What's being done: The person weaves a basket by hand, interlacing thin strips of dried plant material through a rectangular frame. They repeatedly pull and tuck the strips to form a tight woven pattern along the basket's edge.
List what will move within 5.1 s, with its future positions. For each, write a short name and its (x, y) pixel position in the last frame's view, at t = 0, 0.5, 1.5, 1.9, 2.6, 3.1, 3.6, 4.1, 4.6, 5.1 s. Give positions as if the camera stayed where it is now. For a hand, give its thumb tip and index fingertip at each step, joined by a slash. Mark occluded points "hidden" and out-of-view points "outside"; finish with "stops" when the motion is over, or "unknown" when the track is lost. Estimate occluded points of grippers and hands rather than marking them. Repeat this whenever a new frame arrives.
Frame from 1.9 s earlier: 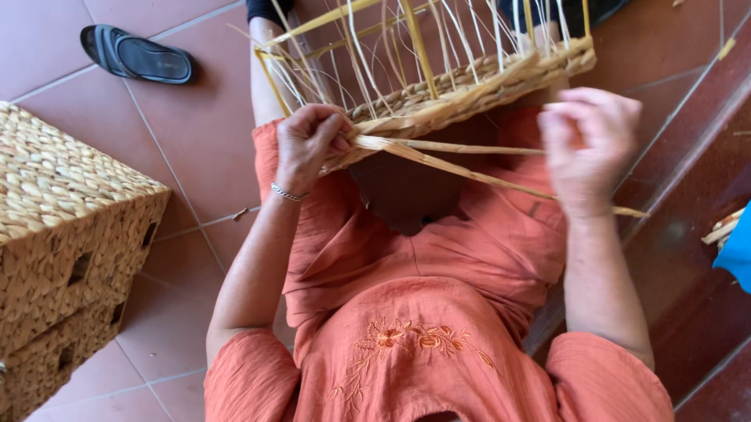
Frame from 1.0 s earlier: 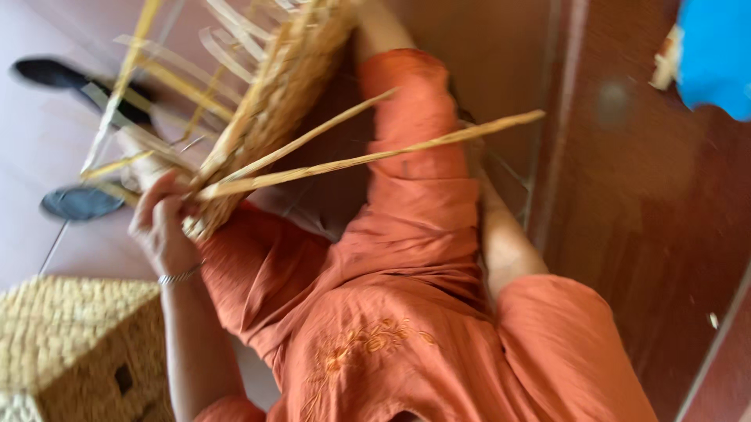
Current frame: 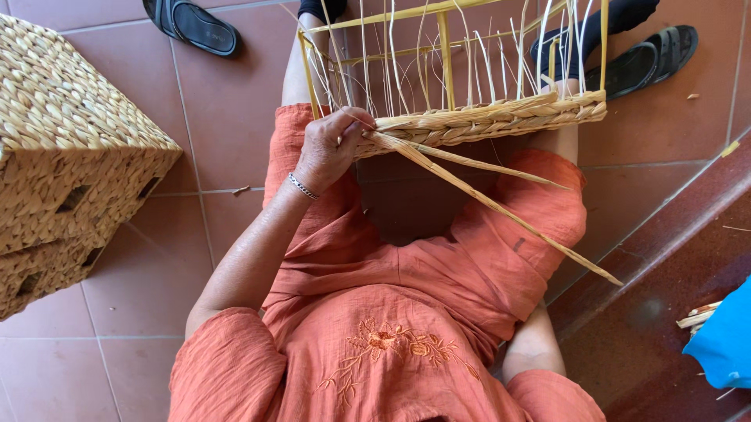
partly woven basket frame: (452, 80) (451, 76) (457, 69) (455, 71) (461, 71) (455, 84) (411, 93) (388, 84) (430, 93) (460, 79)
dark metal scissors: hidden (627, 297) (423, 144) (368, 129) (389, 141) (453, 178) (648, 335) (612, 358) (604, 293) (604, 293)
long dried plant weaving strips: (481, 197) (485, 196) (447, 170) (495, 280) (499, 285) (433, 168) (426, 205) (405, 194) (454, 194) (452, 173)
left hand: (360, 122)/(367, 120) (354, 123)/(347, 117) (370, 122)/(365, 118) (374, 124)/(368, 122) (354, 102)/(350, 105) (437, 222)/(442, 214) (335, 153)/(338, 145) (306, 124)/(292, 94) (351, 114)/(344, 106) (390, 111)/(391, 113)
right hand: (503, 198)/(516, 202) (616, 242)/(617, 258) (471, 195)/(489, 143) (428, 177)/(431, 127) (427, 174)/(440, 127) (451, 199)/(470, 173) (609, 318)/(625, 307) (569, 349)/(606, 345) (529, 213)/(533, 206) (437, 178)/(446, 160)

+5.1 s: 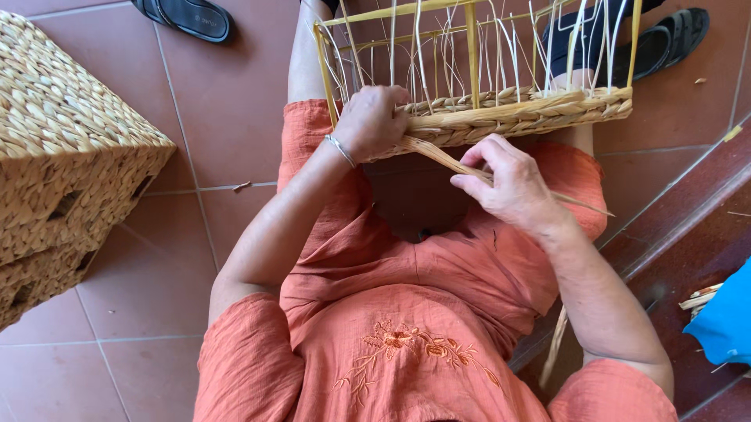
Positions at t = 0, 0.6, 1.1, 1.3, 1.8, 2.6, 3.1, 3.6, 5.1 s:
partly woven basket frame: (475, 73) (479, 69) (472, 69) (472, 70) (471, 71) (469, 79) (470, 73) (467, 70) (455, 88)
long dried plant weaving strips: (469, 171) (579, 104) (506, 118) (506, 115) (534, 120) (544, 169) (566, 155) (578, 105) (503, 149)
left hand: (405, 107)/(405, 109) (411, 147)/(426, 111) (419, 140)/(417, 113) (406, 140)/(416, 88) (399, 145)/(398, 138) (408, 111)/(407, 101) (411, 113)/(410, 103) (423, 147)/(429, 120) (419, 114)/(411, 108)
right hand: (456, 177)/(466, 159) (455, 109)/(458, 101) (469, 99)/(461, 100) (481, 94)/(471, 93) (412, 127)/(417, 96) (434, 128)/(446, 134) (459, 155)/(476, 148) (460, 92)/(457, 95) (511, 155)/(528, 154)

